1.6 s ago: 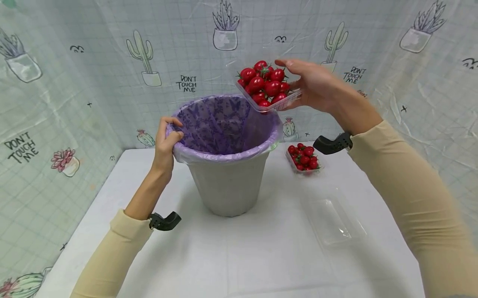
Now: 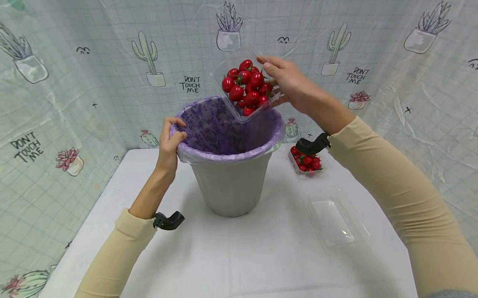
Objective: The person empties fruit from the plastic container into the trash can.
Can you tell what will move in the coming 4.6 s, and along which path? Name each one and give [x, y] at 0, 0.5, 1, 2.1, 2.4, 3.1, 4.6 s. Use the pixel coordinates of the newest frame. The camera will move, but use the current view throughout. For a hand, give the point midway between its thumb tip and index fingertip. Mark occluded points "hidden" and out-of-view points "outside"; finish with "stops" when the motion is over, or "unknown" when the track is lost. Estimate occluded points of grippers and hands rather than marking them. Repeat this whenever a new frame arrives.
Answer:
clear plastic fruit container: [249, 89] [247, 88] [246, 86] [246, 83] [246, 82] stops

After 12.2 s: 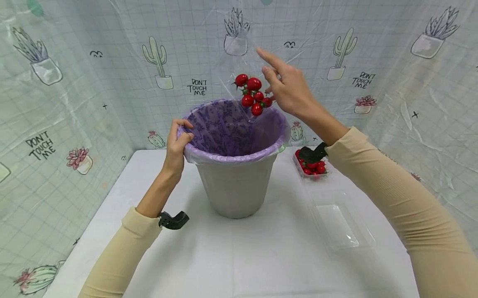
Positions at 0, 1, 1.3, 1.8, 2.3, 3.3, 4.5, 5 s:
clear plastic fruit container: [248, 80] [247, 81] [247, 81] [247, 81] [247, 81] [247, 80] [257, 77] [280, 77]
bunch of red cherry tomatoes: [254, 94] [253, 97] [252, 97] [254, 102] [254, 101] [256, 109] hidden hidden
right hand: [259, 56] [258, 57] [258, 57] [259, 57] [259, 57] [260, 57] [268, 54] [293, 51]

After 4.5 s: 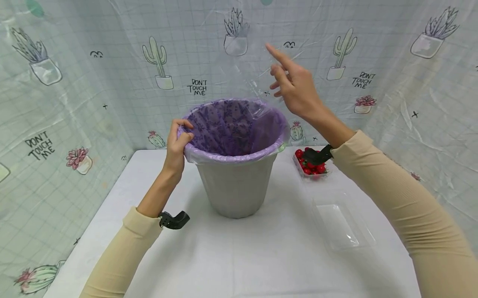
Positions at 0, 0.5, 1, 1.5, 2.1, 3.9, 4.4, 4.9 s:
clear plastic fruit container: [258, 77] [281, 77] [319, 87] [346, 108] [361, 132] hidden hidden [352, 168]
right hand: [269, 54] [293, 51] [332, 61] [361, 87] [376, 122] unknown

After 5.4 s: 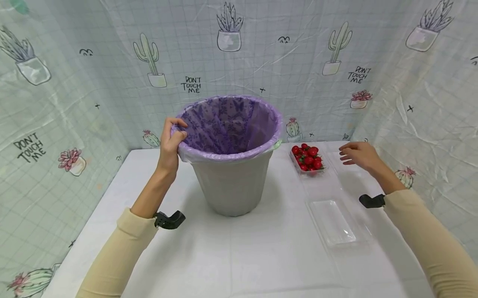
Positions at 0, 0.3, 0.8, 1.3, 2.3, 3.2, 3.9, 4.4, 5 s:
clear plastic fruit container: [307, 160] [307, 160] [307, 160] [308, 160] [304, 160] [306, 159] [309, 155] [311, 146] [313, 130]
right hand: [341, 148] [330, 152] [326, 158] [326, 162] [317, 156] [319, 149] [322, 144] [324, 137] [325, 117]

